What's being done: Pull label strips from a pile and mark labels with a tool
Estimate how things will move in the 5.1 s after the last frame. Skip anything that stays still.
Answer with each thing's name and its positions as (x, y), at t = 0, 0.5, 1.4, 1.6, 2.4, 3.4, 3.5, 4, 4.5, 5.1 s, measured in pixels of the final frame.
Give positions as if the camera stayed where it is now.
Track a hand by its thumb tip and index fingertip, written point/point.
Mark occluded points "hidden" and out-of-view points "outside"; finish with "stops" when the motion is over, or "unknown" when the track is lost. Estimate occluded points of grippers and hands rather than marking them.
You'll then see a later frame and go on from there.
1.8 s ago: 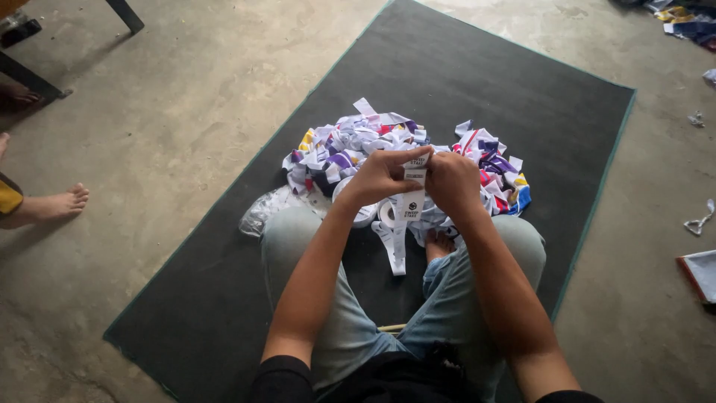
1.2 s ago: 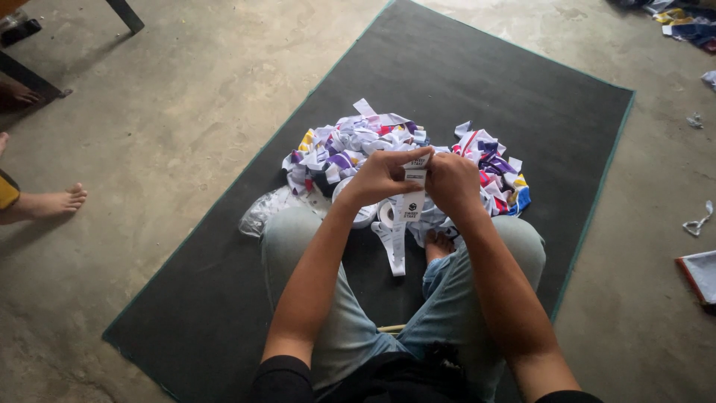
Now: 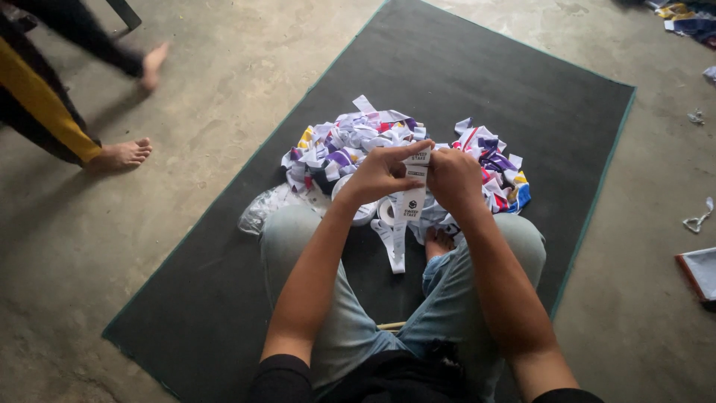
white printed label strip: (412, 199) (411, 199) (412, 199) (413, 196) (416, 176) (465, 198) (461, 192) (492, 170) (468, 168) (421, 173)
black thread snips: hidden hidden hidden (430, 162) (496, 129) (582, 176) (587, 179) (572, 200) (509, 147) (455, 102)
left hand: (419, 185)/(426, 141) (420, 185)/(428, 140) (421, 186)/(428, 141) (421, 184)/(428, 136) (410, 192)/(420, 162) (378, 260)/(375, 256) (375, 248)/(369, 242) (360, 206)/(355, 207) (363, 175)/(359, 168) (411, 164)/(404, 161)
right hand: (426, 164)/(430, 168) (428, 162)/(430, 167) (425, 162)/(429, 168) (430, 157)/(439, 166) (473, 137)/(447, 120) (554, 144)/(551, 131) (557, 145)/(551, 134) (547, 164)/(536, 154) (509, 132)/(500, 128) (426, 112)/(418, 113)

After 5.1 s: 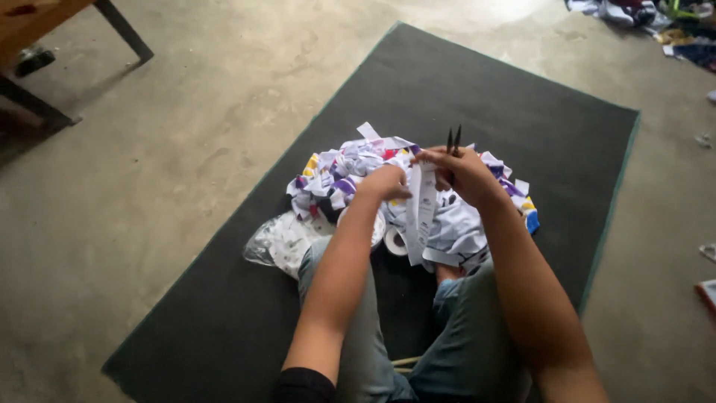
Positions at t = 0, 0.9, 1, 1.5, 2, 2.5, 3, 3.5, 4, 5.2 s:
white printed label strip: (421, 207) (402, 155) (406, 152) (484, 149) (421, 190) (401, 210) (368, 192) (417, 210) (432, 196) (425, 208)
black thread snips: (453, 142) (506, 144) (503, 146) (484, 158) (465, 170) (452, 176) (480, 167) (454, 172) (495, 149) (456, 163)
left hand: (411, 196)/(405, 191) (314, 157)/(318, 155) (305, 160)/(305, 159) (385, 181)/(382, 169) (413, 180)/(413, 166) (386, 162)/(390, 158) (370, 169)/(378, 171) (414, 216)/(422, 201) (425, 222)/(422, 217) (425, 211)/(427, 199)
right hand: (425, 152)/(417, 152) (482, 153)/(468, 159) (505, 147)/(490, 154) (532, 136)/(513, 125) (444, 186)/(423, 168) (434, 184)/(416, 186) (464, 177)/(437, 168) (435, 188)/(412, 173) (465, 155)/(442, 141) (435, 167)/(423, 173)

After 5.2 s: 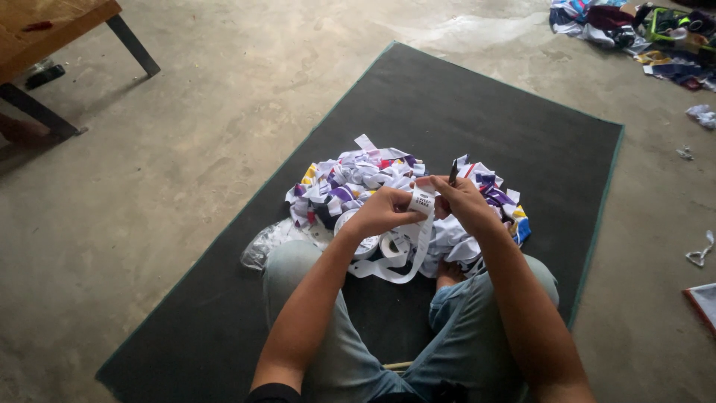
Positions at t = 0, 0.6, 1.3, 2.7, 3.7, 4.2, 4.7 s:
white printed label strip: (424, 217) (403, 212) (400, 210) (409, 213) (404, 220) (403, 217) (413, 222)
black thread snips: (453, 174) (449, 178) (444, 182) (440, 189) (435, 207) (427, 196) (429, 190)
left hand: (425, 219)/(426, 208) (414, 195)/(408, 173) (411, 188)/(407, 184) (402, 181)/(391, 156) (412, 189)/(411, 170) (412, 194)/(417, 175) (418, 194)/(422, 183)
right hand: (432, 177)/(422, 184) (430, 180)/(423, 170) (426, 184)/(417, 176) (415, 195)/(408, 197) (411, 221)/(399, 210) (419, 209)/(421, 174) (422, 197)/(423, 177)

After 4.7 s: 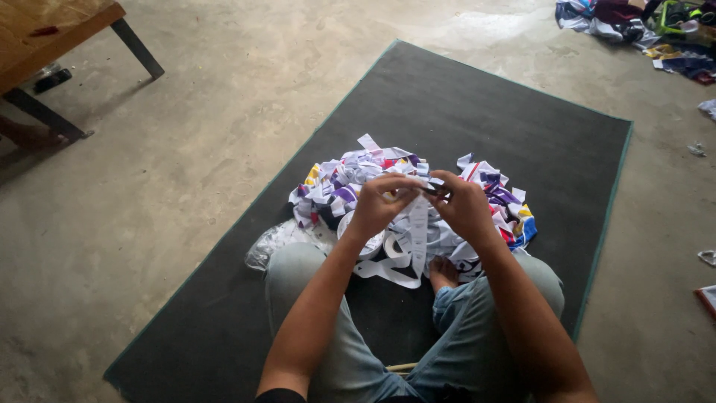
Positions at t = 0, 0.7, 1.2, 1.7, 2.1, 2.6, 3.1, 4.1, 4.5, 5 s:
white printed label strip: (418, 222) (420, 219) (410, 208) (416, 214) (417, 215) (419, 220) stops
black thread snips: (434, 189) (459, 176) (458, 175) (448, 186) (442, 190) (434, 198) stops
left hand: (423, 193)/(427, 183) (427, 204)/(430, 174) (412, 186)/(416, 167) (422, 201)/(419, 161) (424, 210)/(422, 163) stops
right hand: (427, 197)/(428, 176) (434, 183)/(431, 187) (433, 184)/(435, 182) (435, 188)/(445, 193) (442, 195)/(446, 200) (434, 201)/(435, 203) stops

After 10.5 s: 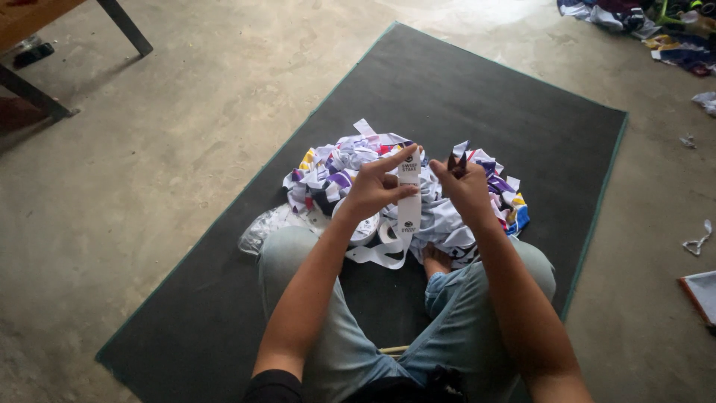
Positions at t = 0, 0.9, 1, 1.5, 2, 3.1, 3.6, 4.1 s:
white printed label strip: (408, 206) (436, 201) (440, 204) (435, 199) (430, 203) (368, 167) (380, 172) (387, 173)
black thread snips: (456, 165) (488, 155) (493, 158) (500, 168) (486, 166) (390, 186) (433, 197) (467, 188)
small stack of cut white labels: hidden (385, 165) (377, 178) (352, 220) (356, 208) hidden hidden hidden
left hand: (416, 193)/(413, 146) (393, 170)/(391, 165) (382, 178)/(377, 174) (340, 218)/(338, 217) (361, 205)/(358, 202) (355, 139)/(361, 120) (336, 144)/(334, 128) (319, 147)/(315, 135)
right hand: (429, 164)/(436, 183) (457, 152)/(462, 158) (461, 155)/(466, 160) (462, 163)/(459, 169) (452, 167)/(451, 172) (378, 205)/(388, 204) (431, 215)/(439, 213) (457, 204)/(468, 201)

